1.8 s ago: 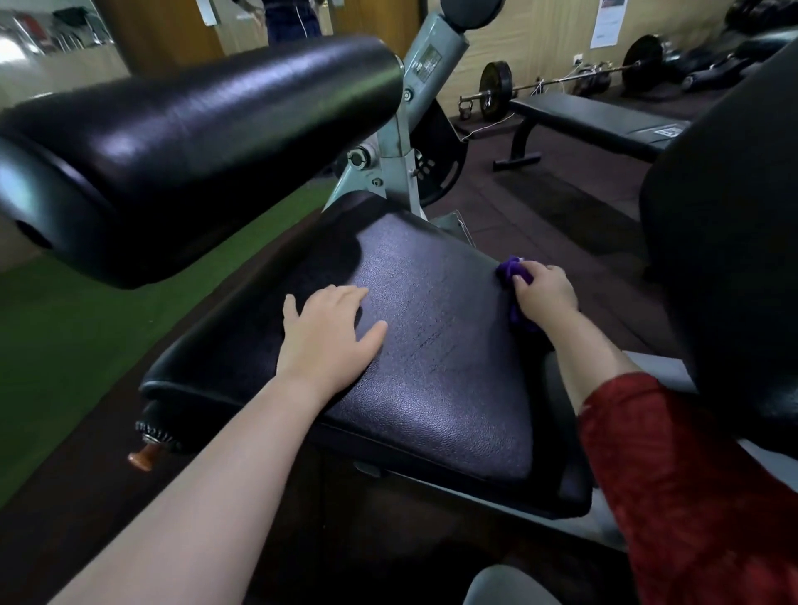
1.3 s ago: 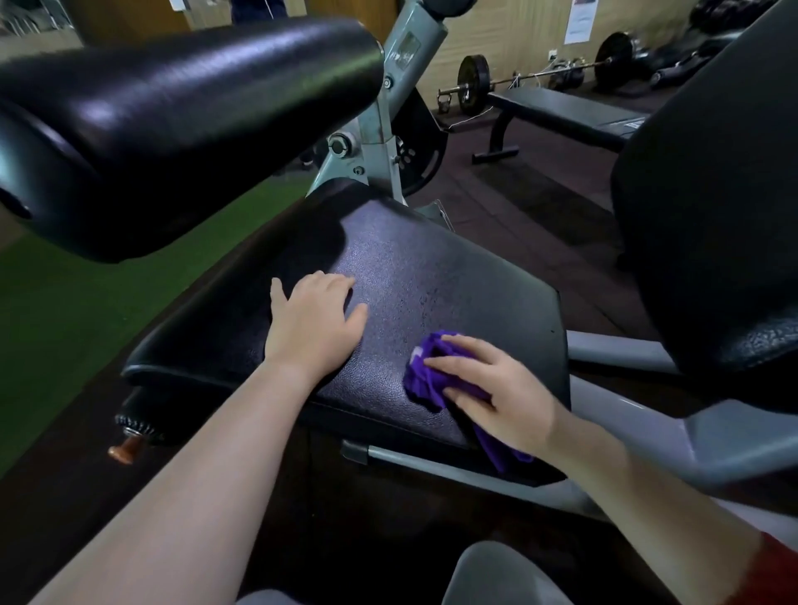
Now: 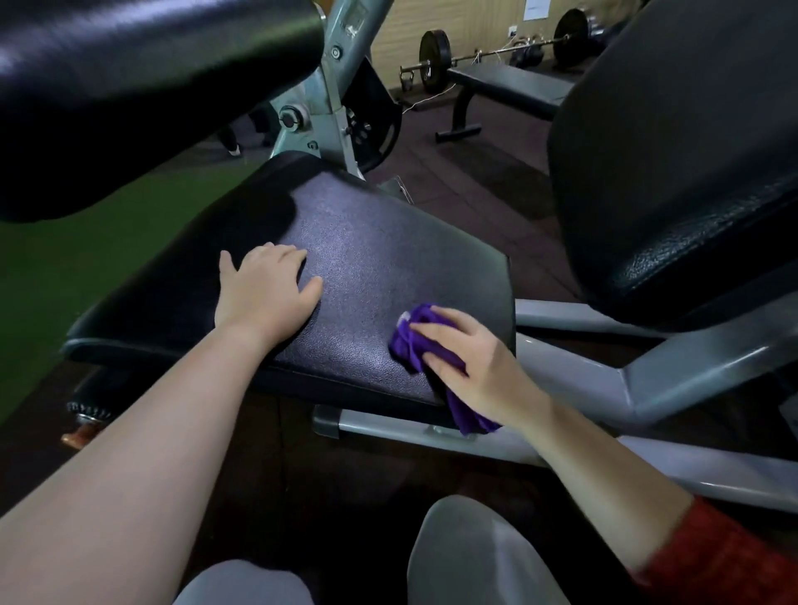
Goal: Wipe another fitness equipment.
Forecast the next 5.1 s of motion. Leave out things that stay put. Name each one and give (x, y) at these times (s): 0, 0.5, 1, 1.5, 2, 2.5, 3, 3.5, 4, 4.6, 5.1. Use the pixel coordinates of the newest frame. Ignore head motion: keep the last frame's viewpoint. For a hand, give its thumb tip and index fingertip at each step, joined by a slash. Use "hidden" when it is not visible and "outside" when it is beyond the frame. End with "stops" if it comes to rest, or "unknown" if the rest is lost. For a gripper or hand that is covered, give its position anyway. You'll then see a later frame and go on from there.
purple cleaning cloth: (430, 352) (416, 344) (485, 286) (344, 297) (399, 273) (196, 319) (454, 310) (233, 355) (262, 220) (392, 247) (309, 215)
left hand: (317, 275)/(302, 247) (317, 275)/(301, 250) (317, 276)/(302, 254) (296, 253)/(281, 231) (186, 297)/(176, 268) (80, 323)/(74, 300) (203, 319)/(192, 286) (149, 319)/(142, 292) (201, 270)/(182, 247) (291, 261)/(269, 234) (288, 263)/(265, 234)
right hand: (430, 356)/(418, 328) (418, 349)/(410, 322) (481, 279)/(481, 262) (343, 303)/(334, 280) (398, 256)/(403, 245) (191, 316)/(182, 292) (449, 296)/(449, 278) (235, 367)/(218, 328) (261, 218)/(252, 199) (389, 241)/(390, 222) (307, 225)/(300, 204)

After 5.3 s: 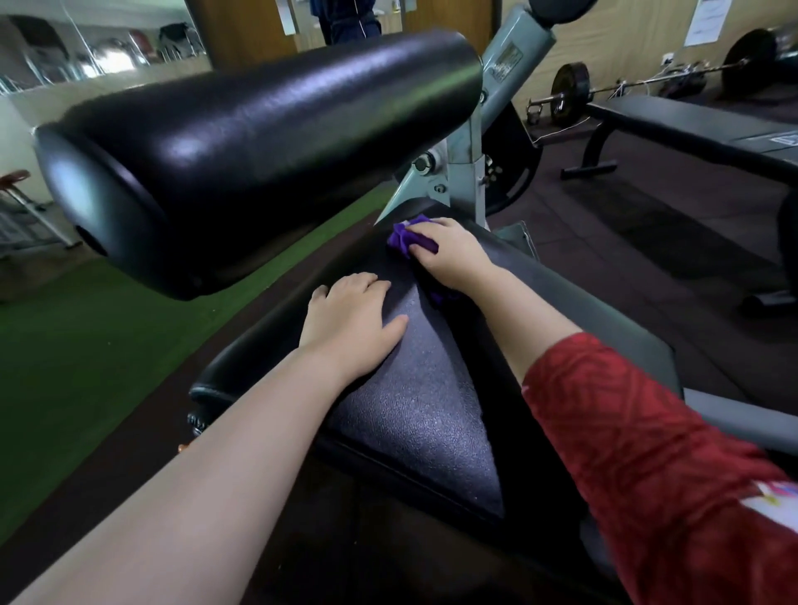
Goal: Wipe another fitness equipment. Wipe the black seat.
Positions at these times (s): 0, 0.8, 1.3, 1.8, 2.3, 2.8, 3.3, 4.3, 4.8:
purple cleaning cloth: (414, 242) (616, 354) (443, 426) (626, 493) (583, 424) (764, 164) hidden hidden hidden
left hand: (406, 312)/(387, 276) (428, 363)/(418, 342) (323, 453)/(321, 399) (444, 468)/(441, 409) (486, 390)/(480, 346) (422, 166)/(420, 138) unknown
right hand: (415, 247)/(408, 228) (623, 342)/(630, 329) (438, 421)/(439, 381) (630, 482)/(625, 440) (590, 417)/(585, 378) outside/(726, 39) unknown

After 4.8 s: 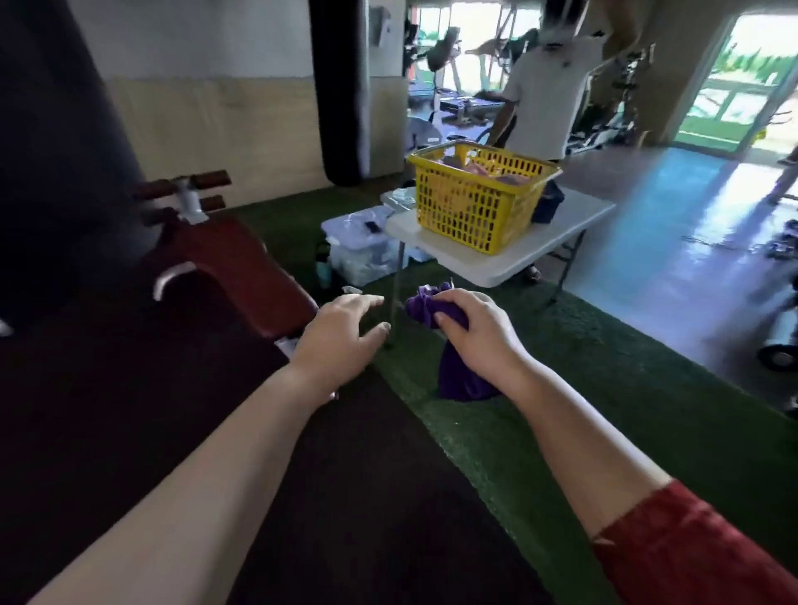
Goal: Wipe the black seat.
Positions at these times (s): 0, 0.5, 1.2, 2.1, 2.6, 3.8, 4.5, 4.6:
purple cleaning cloth: (446, 331) (145, 432) outside outside outside hidden hidden hidden
left hand: (386, 324)/(381, 297) (19, 498)/outside outside outside unknown
right hand: (437, 318)/(434, 298) (128, 431)/(106, 412) outside outside unknown

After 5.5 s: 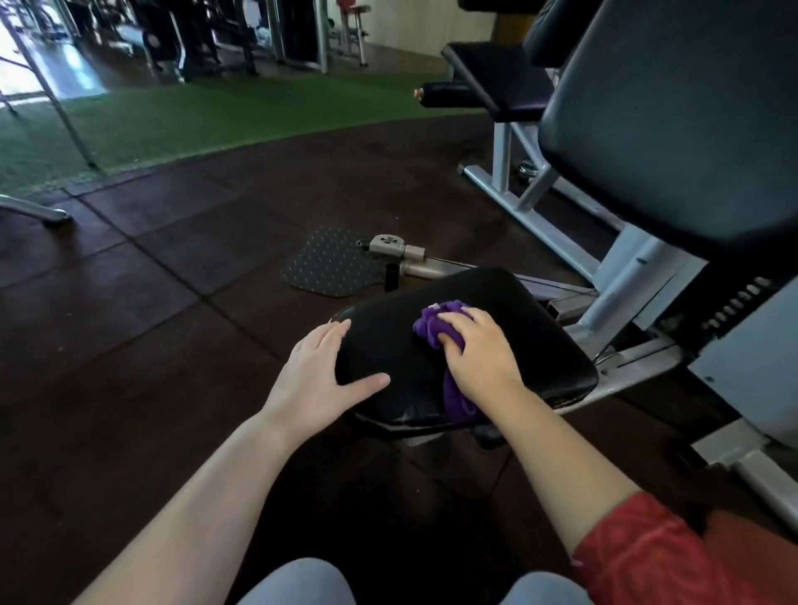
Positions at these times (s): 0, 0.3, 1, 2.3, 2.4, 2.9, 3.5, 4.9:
purple cleaning cloth: (446, 343) (529, 327) (525, 335) (389, 345) (405, 335) (363, 392) (365, 315) (467, 294)
left hand: (386, 377)/(346, 317) (391, 404)/(345, 319) (381, 418)/(335, 321) (379, 426)/(319, 337) (369, 418)/(318, 342) (348, 430)/(302, 358) (334, 411)/(289, 345) (382, 365)/(352, 321)
right hand: (444, 334)/(440, 315) (531, 318)/(529, 301) (521, 329)/(514, 317) (382, 345)/(371, 322) (399, 332)/(389, 313) (363, 406)/(341, 375) (358, 308)/(355, 296) (455, 286)/(457, 274)

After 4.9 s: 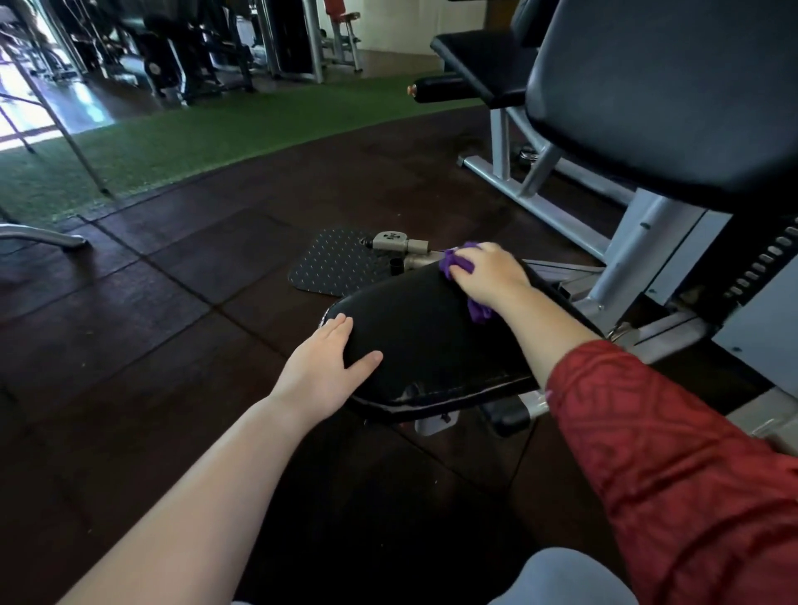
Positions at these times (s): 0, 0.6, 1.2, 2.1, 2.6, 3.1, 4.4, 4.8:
purple cleaning cloth: (465, 274) (486, 270) (453, 310) (418, 282) (442, 277) (358, 376) (477, 277) (349, 321)
left hand: (379, 348)/(348, 308) (380, 350)/(348, 308) (378, 351)/(348, 312) (353, 344)/(334, 309) (358, 353)/(330, 316) (314, 339)/(296, 314) (397, 335)/(380, 302) (296, 333)/(284, 304)
right hand: (451, 266)/(453, 255) (485, 259)/(482, 251) (453, 302)/(446, 292) (415, 273)/(408, 269) (432, 273)/(430, 261) (361, 393)/(342, 365) (464, 266)/(470, 252) (340, 318)/(334, 296)

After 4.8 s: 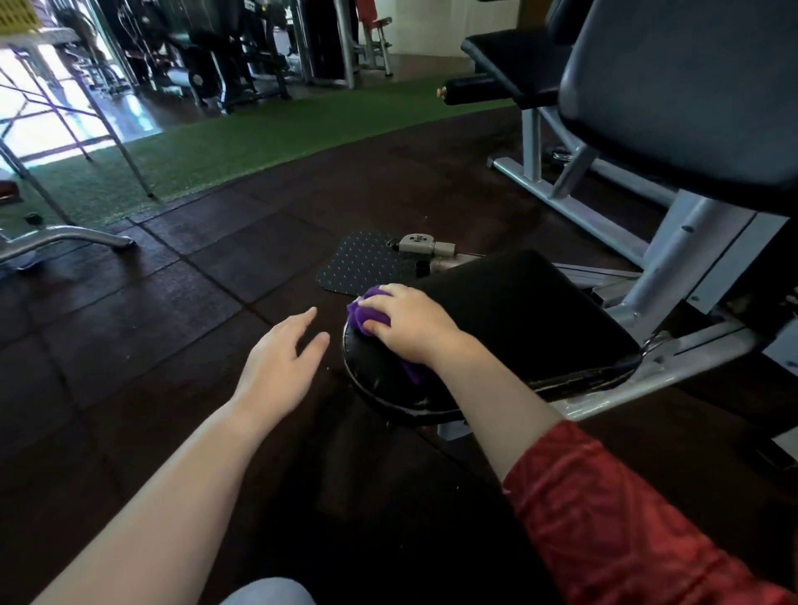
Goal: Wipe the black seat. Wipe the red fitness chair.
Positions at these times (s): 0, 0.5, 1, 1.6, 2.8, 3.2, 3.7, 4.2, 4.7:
purple cleaning cloth: (374, 322) (353, 258) hidden hidden outside outside outside outside outside
left hand: (323, 332)/(312, 304) (228, 228)/(226, 207) unknown
right hand: (366, 318)/(360, 296) (336, 239)/(333, 230) unknown

